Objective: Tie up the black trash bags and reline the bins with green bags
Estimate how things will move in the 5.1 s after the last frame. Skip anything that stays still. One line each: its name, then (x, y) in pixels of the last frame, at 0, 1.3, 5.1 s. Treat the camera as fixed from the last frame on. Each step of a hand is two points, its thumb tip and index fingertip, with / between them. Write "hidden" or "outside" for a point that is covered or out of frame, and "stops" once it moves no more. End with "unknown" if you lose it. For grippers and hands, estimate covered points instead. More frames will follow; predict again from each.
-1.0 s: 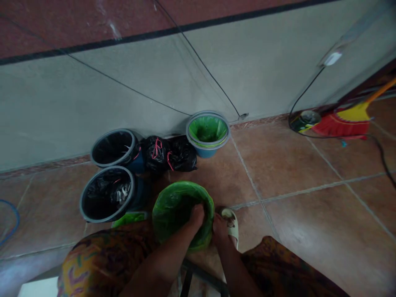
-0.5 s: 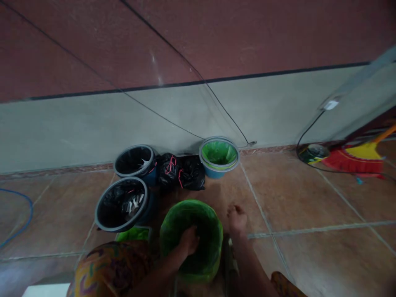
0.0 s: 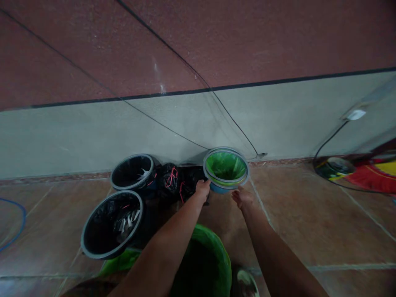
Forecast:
blue bin with green liner: (201, 262) (193, 283) (200, 275)
grey bin rim ring: (226, 167) (192, 282) (198, 275)
left hand: (212, 180)/(209, 181) (157, 289)/(163, 282) outside
right hand: (237, 185)/(235, 186) (231, 284)/(228, 274) unknown

